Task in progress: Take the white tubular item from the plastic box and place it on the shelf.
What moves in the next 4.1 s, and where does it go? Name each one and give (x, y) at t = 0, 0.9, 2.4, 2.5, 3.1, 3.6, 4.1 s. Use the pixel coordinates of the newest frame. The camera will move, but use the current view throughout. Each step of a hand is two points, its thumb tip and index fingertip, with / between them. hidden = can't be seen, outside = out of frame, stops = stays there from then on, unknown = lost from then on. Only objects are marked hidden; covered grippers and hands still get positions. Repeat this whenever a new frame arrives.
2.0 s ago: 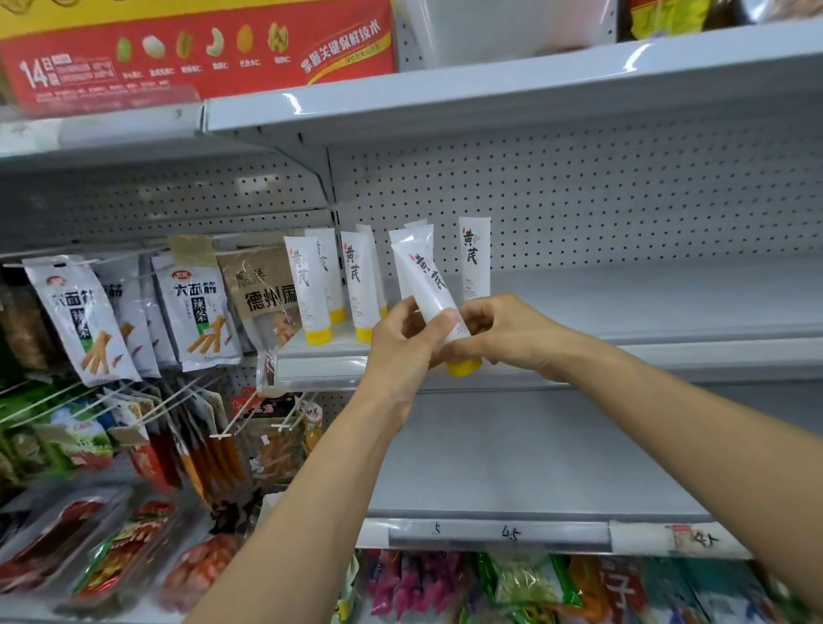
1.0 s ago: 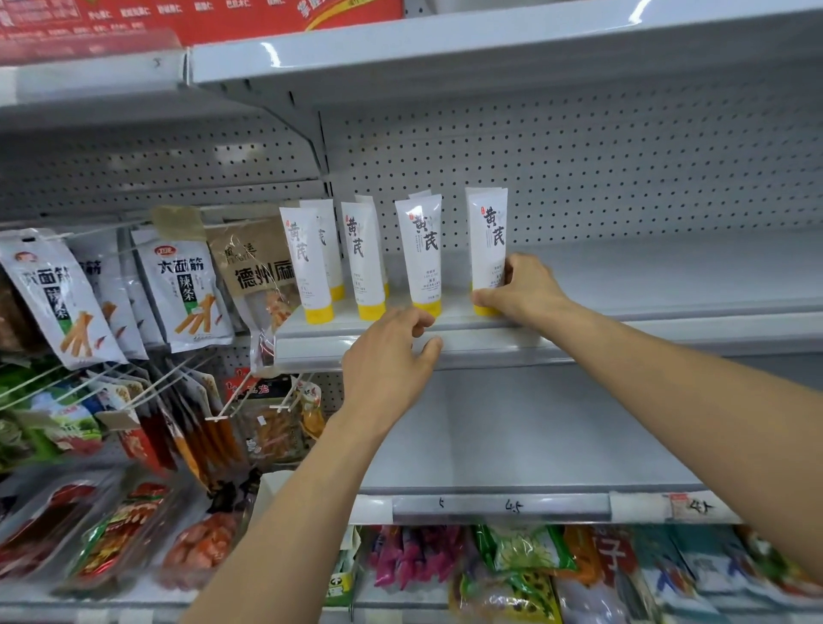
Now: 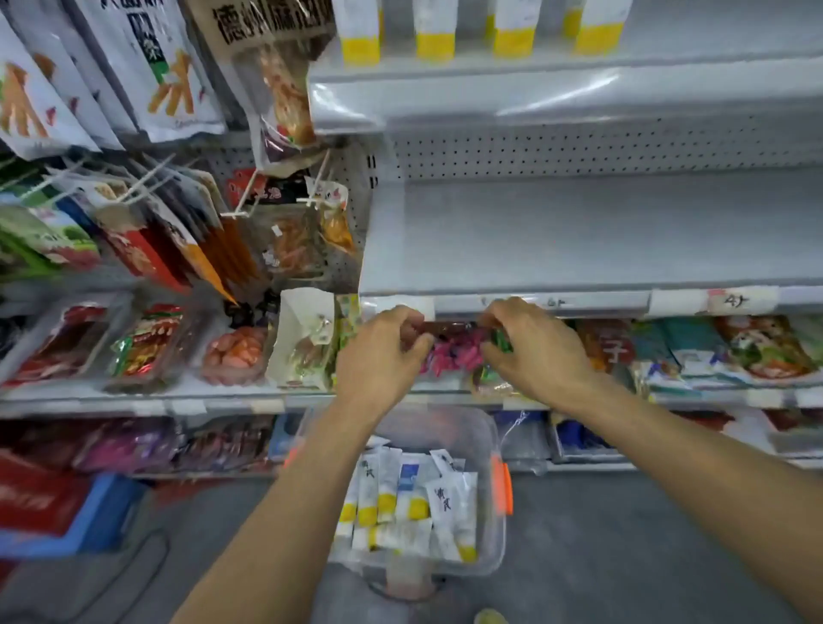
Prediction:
white tube with yellow cap: hidden hidden (508, 262) (558, 212) outside outside outside
white tube with yellow cap: hidden hidden (449, 252) (477, 215) outside outside outside
left hand: (429, 332)/(425, 318) (421, 485)/(415, 477) (501, 266)/(466, 241) (526, 221)/(500, 191) outside outside outside
right hand: (484, 340)/(482, 320) (445, 490)/(437, 480) (511, 307)/(495, 282) (551, 262)/(534, 229) outside outside outside

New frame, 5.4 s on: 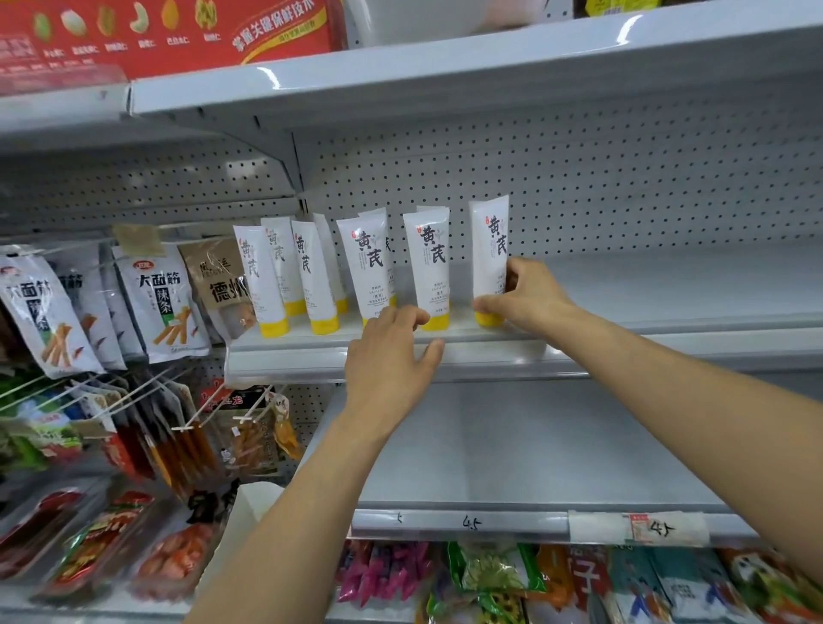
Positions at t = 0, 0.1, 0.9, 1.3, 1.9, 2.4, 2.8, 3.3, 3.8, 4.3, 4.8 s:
white tube with yellow cap: hidden hidden hidden hidden hidden hidden outside outside (545, 503) (625, 259) (547, 251)
white tube with yellow cap: hidden hidden hidden hidden hidden outside outside outside (481, 525) (505, 382) (495, 343)
left hand: (437, 336)/(426, 314) (434, 340)/(423, 319) (388, 426)/(381, 395) outside/(312, 598) outside outside outside (347, 605)/(349, 599) (514, 449)/(518, 451) (513, 337)/(511, 325) (497, 296)/(501, 287)
right hand: (472, 304)/(484, 281) (472, 307)/(483, 286) (461, 400)/(460, 363) (375, 607)/(378, 583) outside outside outside outside (519, 531)/(511, 502) (574, 306)/(577, 274) (525, 292)/(535, 264)

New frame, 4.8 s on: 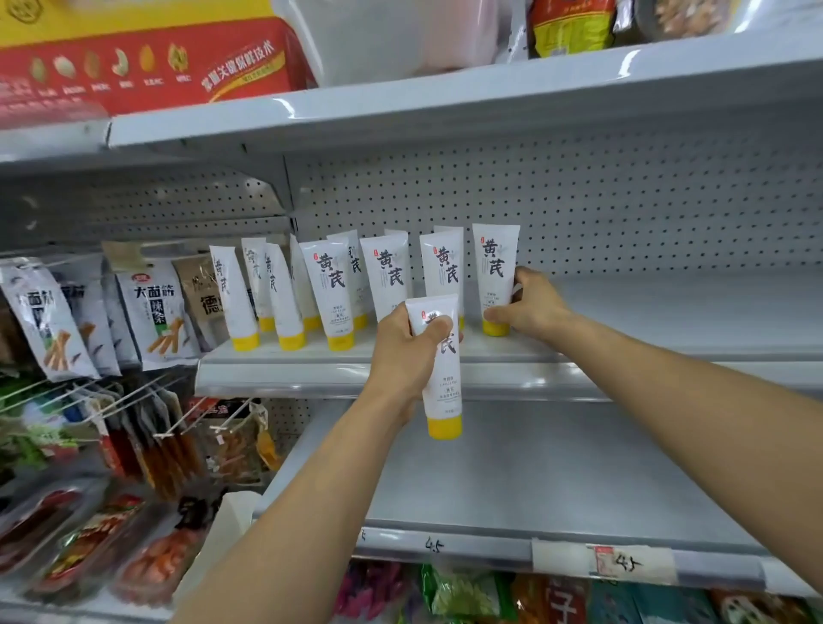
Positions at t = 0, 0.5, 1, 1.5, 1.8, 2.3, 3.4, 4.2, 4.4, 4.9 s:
white tube with yellow cap: (440, 367) (436, 359) (449, 353) (503, 279) (503, 283) (499, 286) hidden hidden hidden hidden
left hand: (443, 321)/(447, 313) (441, 315)/(443, 305) (448, 305)/(449, 298) (466, 320)/(467, 314) (471, 367)/(467, 355) (462, 373)/(458, 366) outside outside outside outside
right hand: (483, 316)/(496, 289) (486, 310)/(499, 284) (458, 351)/(473, 345) (482, 323)/(491, 302) (484, 321)/(496, 302) (483, 327)/(492, 318) outside outside outside outside

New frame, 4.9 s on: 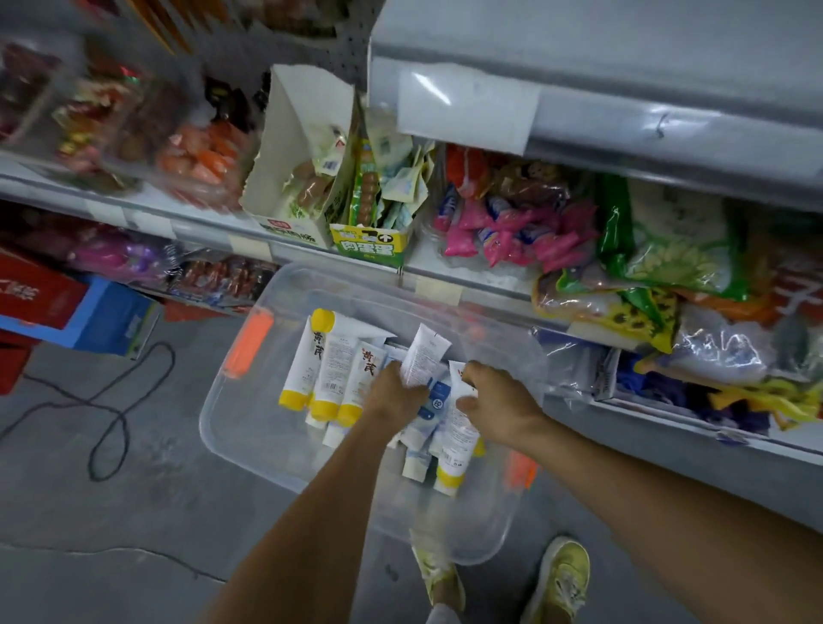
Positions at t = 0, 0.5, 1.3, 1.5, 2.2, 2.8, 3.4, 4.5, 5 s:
white tube with yellow cap: (458, 427) (571, 454) hidden hidden hidden hidden hidden hidden hidden
white tube with yellow cap: (419, 367) (490, 312) outside hidden hidden hidden hidden hidden hidden
left hand: (422, 390)/(412, 375) (577, 411)/(543, 331) unknown
right hand: (458, 399)/(463, 390) (565, 323)/(547, 341) unknown

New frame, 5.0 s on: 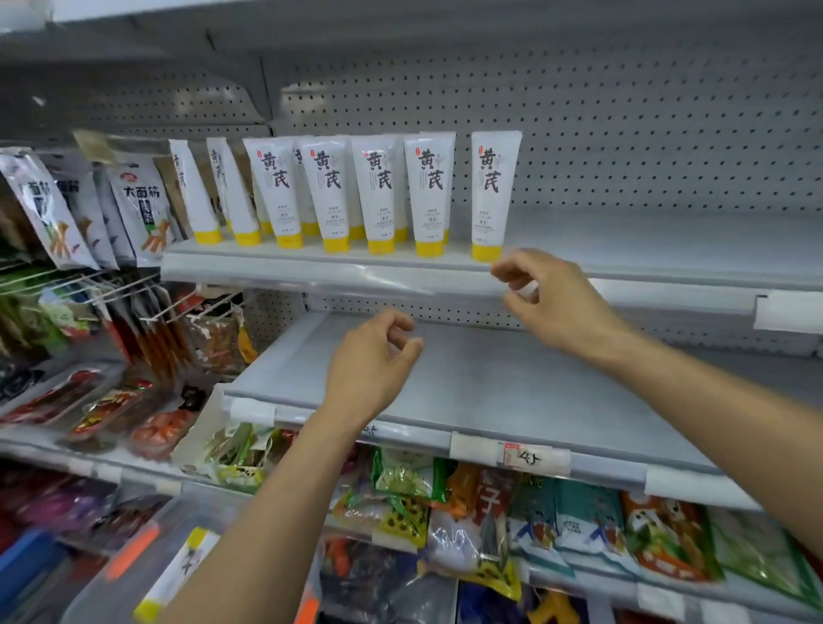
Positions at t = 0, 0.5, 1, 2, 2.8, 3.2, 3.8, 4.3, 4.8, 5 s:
white tube with yellow cap: hidden hidden hidden (226, 579) (386, 422) (500, 258) (557, 186) (557, 186) (545, 172) (545, 172)
white tube with yellow cap: hidden hidden (171, 566) (198, 556) (350, 415) (436, 276) (466, 222) (455, 211) (520, 203) (542, 204)
left hand: (419, 333)/(414, 324) (211, 475)/(206, 469) (178, 583)/(171, 581) (226, 557)/(226, 573) (358, 428)/(371, 411) (443, 292)/(443, 282) (472, 238)/(470, 230) (459, 228)/(465, 213) (505, 224)/(528, 212) (517, 225)/(536, 214)
right hand: (509, 293)/(491, 272) (281, 466)/(284, 447) (215, 602)/(218, 601) (217, 564)/(214, 584) (382, 463)/(385, 424) (482, 302)/(497, 270) (532, 221)/(561, 196) (544, 216)/(580, 195) (506, 263)/(499, 257) (517, 260)/(509, 243)

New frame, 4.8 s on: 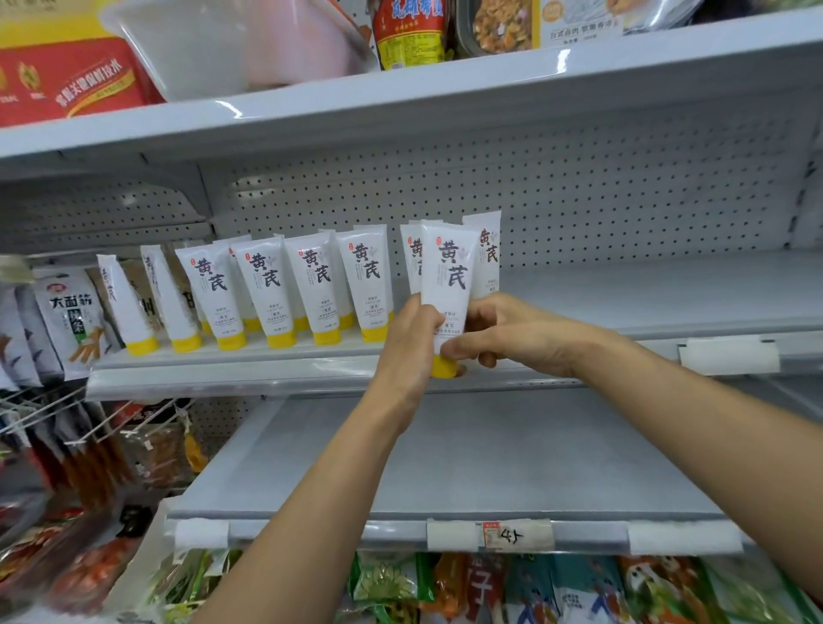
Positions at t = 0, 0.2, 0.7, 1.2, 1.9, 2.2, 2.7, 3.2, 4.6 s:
white tube with yellow cap: (446, 296) (467, 293) (489, 274) stops
white tube with yellow cap: hidden hidden hidden hidden hidden outside outside outside (508, 497)
white tube with yellow cap: hidden hidden hidden hidden hidden hidden outside outside (413, 504)
left hand: (436, 316)/(456, 302) (449, 315)/(465, 301) (439, 354)/(433, 333) (445, 370)/(435, 347) (318, 579)/(314, 556) outside outside outside (452, 535)/(418, 503)
right hand: (444, 351)/(437, 345) (454, 347)/(445, 330) (478, 318)/(482, 299) (486, 329)/(489, 308) (361, 541)/(359, 501) outside outside outside (504, 527)/(503, 482)

